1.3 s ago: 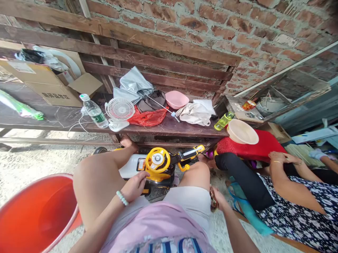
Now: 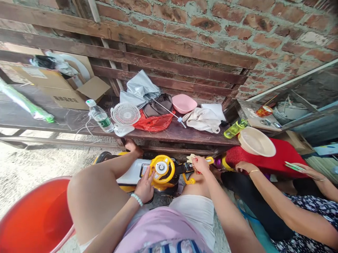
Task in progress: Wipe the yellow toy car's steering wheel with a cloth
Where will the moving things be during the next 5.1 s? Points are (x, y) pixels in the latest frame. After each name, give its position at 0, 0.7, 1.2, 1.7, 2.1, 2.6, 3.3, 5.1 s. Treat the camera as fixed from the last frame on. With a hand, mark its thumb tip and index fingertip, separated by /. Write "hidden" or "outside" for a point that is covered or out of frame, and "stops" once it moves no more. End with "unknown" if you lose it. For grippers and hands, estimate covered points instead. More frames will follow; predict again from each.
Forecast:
pale yellow patterned cloth: (193, 161) (163, 151) (157, 171) (160, 158) (168, 166) (151, 173) (163, 155) (154, 168)
left hand: (150, 186)/(154, 171) (152, 183)/(150, 170) (145, 176)/(152, 176) (146, 173)/(149, 171) (146, 172)/(148, 171) (144, 172)/(149, 169) (144, 173)/(149, 171) (138, 172)/(144, 173)
right hand: (193, 157)/(192, 159) (161, 155)/(162, 152) (154, 187)/(149, 182) (155, 164)/(153, 157) (166, 175)/(166, 166) (147, 183)/(148, 175) (163, 158)/(161, 154) (149, 177)/(145, 171)

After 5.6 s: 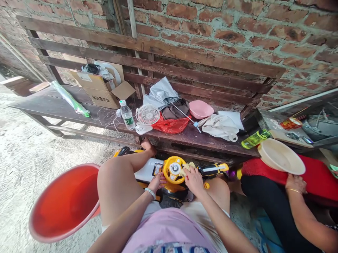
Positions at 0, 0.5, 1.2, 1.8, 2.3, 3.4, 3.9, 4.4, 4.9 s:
pale yellow patterned cloth: (187, 169) (176, 157) (173, 181) (201, 164) (220, 163) (223, 167) (217, 169) (211, 171) (220, 158)
left hand: (161, 171)/(164, 174) (166, 177)/(165, 174) (161, 173)/(165, 175) (167, 177)/(166, 167) (162, 185)/(169, 174) stops
right hand: (187, 175)/(184, 169) (178, 159)/(177, 154) (169, 190)/(169, 178) (200, 163)/(198, 161) (218, 164)/(218, 163) (219, 168)/(220, 164) unknown

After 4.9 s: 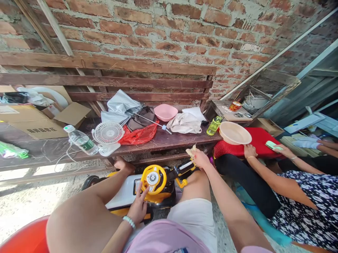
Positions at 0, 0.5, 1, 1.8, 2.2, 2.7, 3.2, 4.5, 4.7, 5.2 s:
pale yellow patterned cloth: (192, 153) (187, 172) (178, 166) (198, 161) (200, 162) (200, 162) (179, 171) (182, 179) (180, 173) (193, 164)
right hand: (195, 159)/(191, 154) (181, 171)/(182, 170) (175, 166)/(172, 166) (197, 157)/(198, 157) (200, 159)/(199, 156) (199, 160)/(198, 158) (176, 168)/(173, 167) (178, 165)/(177, 169) (180, 164)/(176, 166) (192, 159)/(193, 160)

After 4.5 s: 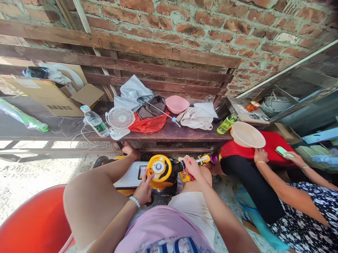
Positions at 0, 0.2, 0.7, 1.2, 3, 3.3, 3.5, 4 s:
pale yellow patterned cloth: (187, 171) (185, 166) (198, 159) (189, 172) (198, 167) (191, 170) (193, 170) (182, 176)
right hand: (184, 158)/(182, 161) (186, 157)/(182, 158) (199, 155)/(199, 155) (184, 158)/(184, 162) (195, 162)/(196, 162) (190, 170)/(187, 170) (194, 165)/(192, 160) (173, 177)/(170, 169)

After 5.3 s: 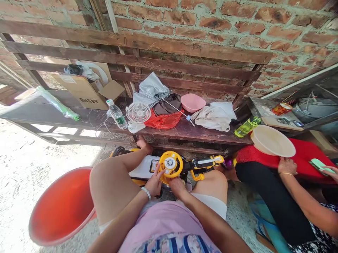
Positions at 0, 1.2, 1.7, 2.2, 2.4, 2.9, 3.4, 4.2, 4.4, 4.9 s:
pale yellow patterned cloth: (178, 181) (186, 177) (178, 154) (179, 151) (180, 150) (169, 150) (175, 156) (168, 156) (168, 158) (178, 165)
left hand: (160, 183)/(167, 171) (160, 183)/(166, 171) (160, 184)/(166, 172) (160, 183)/(167, 172) (161, 182)/(167, 172) (160, 182)/(167, 170) (160, 170)/(159, 161) (155, 166)/(160, 166) (153, 166)/(160, 166) (157, 167)/(161, 167)
right hand: (171, 181)/(165, 174) (186, 170)/(185, 163) (178, 151)/(176, 152) unknown

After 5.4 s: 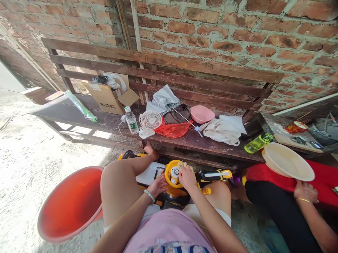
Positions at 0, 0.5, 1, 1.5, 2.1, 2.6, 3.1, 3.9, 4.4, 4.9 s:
pale yellow patterned cloth: (185, 169) (175, 174) (175, 173) (176, 173) (186, 162) (179, 173) (181, 159) (177, 170) (180, 172) (180, 162)
right hand: (181, 172)/(181, 169) (177, 181)/(173, 178) (178, 181)/(176, 177) (179, 182)/(176, 177) (184, 166)/(183, 162) (173, 178)/(170, 176) (180, 161)/(180, 161) (177, 175)/(175, 170) (183, 173)/(183, 175) (182, 167)/(179, 165)

